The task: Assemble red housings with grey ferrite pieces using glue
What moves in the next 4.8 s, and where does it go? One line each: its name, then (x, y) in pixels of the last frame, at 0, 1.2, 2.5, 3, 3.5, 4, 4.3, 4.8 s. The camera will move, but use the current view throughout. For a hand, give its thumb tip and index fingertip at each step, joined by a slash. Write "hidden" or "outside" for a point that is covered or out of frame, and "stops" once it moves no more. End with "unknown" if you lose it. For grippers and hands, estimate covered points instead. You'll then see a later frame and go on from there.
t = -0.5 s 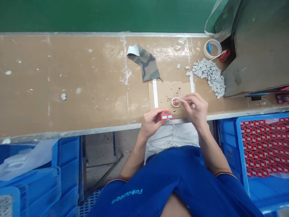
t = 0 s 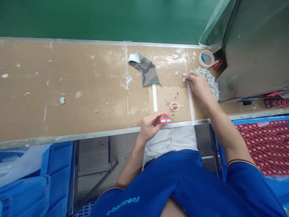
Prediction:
red plastic housing: (164, 119) (165, 123) (166, 129) (167, 119) (166, 120) stops
small grey ferrite piece: (185, 80) (168, 121) (170, 127) (171, 123) (170, 124) (168, 125) (168, 126) (169, 124)
left hand: (167, 122)/(167, 115) (168, 128)/(168, 117) (168, 129)/(171, 122) (167, 127)/(169, 115) (166, 128)/(168, 117) (167, 129)/(169, 117) (166, 129)/(168, 118) (165, 126)/(166, 113)
right hand: (188, 80)/(185, 82) (171, 120)/(169, 122) (172, 126)/(172, 131) (171, 123)/(168, 124) (170, 125)/(171, 129) (168, 125)/(170, 130) (168, 125)/(170, 131) (168, 125)/(168, 128)

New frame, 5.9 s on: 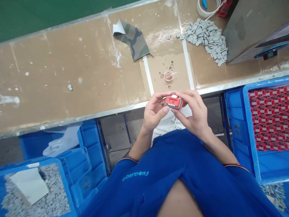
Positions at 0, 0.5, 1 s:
red plastic housing: (174, 102) (264, 94) hidden
left hand: (170, 110)/(170, 96) (201, 102)/(206, 90) (216, 70)/(207, 71)
right hand: (173, 109)/(172, 95) (254, 98)/(266, 82) (283, 59)/outside

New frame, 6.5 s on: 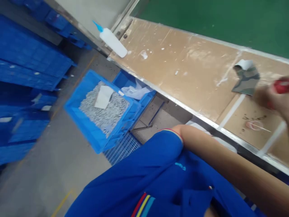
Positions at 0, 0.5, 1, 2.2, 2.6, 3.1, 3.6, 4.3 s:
thin white glue stick: (261, 127) (261, 127) (261, 127) (261, 127) (261, 127) (261, 126) (264, 124) (251, 129)
red plastic housing: hidden (269, 103) (276, 99) (239, 118) (232, 124) (240, 122) (238, 127) (236, 125)
bunch of red housings: (281, 86) (266, 88) stops
right hand: (251, 87)/(261, 81) (284, 93)/(277, 86) outside/(281, 144) (287, 145)/(274, 140) (287, 145)/(274, 140) (261, 130)/(260, 125) (270, 128)/(265, 128) (258, 132)/(254, 133)

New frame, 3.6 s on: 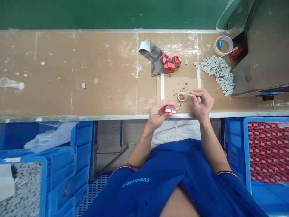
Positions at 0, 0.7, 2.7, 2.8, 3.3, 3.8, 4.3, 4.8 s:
thin white glue stick: (186, 94) (179, 105) (185, 98) stops
small grey ferrite piece: (198, 66) (198, 66) hidden (199, 80) (196, 88) (173, 110) (174, 113) (177, 114)
right hand: (191, 95)/(190, 96) (183, 106)/(183, 107) unknown

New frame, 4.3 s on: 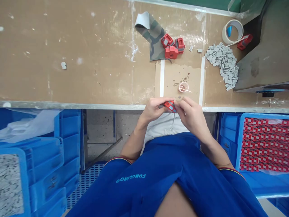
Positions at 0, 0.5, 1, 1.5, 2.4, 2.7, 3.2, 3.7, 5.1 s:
red plastic housing: (170, 107) (172, 106) (171, 102) (172, 102) (172, 101) (170, 100) (169, 113) (173, 140) (195, 117)
left hand: (171, 108)/(176, 101) (175, 112)/(177, 98) (173, 109)/(175, 99) (173, 110)/(177, 98) (172, 109)/(177, 97) (171, 107)/(175, 97) (167, 120)/(173, 105) (172, 152)/(178, 132) (195, 125)/(202, 111)
right hand: (176, 105)/(173, 109) (177, 107)/(175, 107) (175, 104)/(173, 107) (176, 107)/(173, 107) (175, 107)/(173, 109) (174, 105)/(174, 110) (176, 122)/(172, 119) (180, 147)/(177, 147) (202, 122)/(200, 127)

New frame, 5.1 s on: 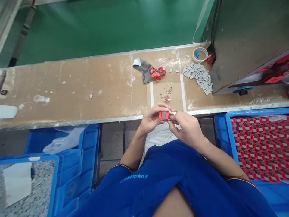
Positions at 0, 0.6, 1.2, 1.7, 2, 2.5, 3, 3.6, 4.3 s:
thin white glue stick: (169, 99) (169, 99) (169, 99) (169, 99) (169, 100) (169, 95) (167, 104) (165, 105) (169, 99)
red plastic housing: (165, 116) (200, 111) hidden hidden hidden hidden hidden hidden hidden
red plastic housing: (156, 77) (156, 77) (142, 86) (157, 101) (156, 108) (158, 109) stops
left hand: (166, 122)/(168, 111) (160, 89)/(161, 81) (149, 89)/(144, 81) (159, 105)/(158, 98) (158, 111)/(158, 106) (159, 111)/(159, 105) stops
right hand: (171, 119)/(172, 124) (206, 117)/(208, 124) (281, 79)/(278, 91) (217, 95)/(219, 96) (167, 101)/(167, 99) (169, 93)/(171, 96) (166, 103)/(167, 103) (162, 104)/(164, 106) (181, 86)/(177, 84)

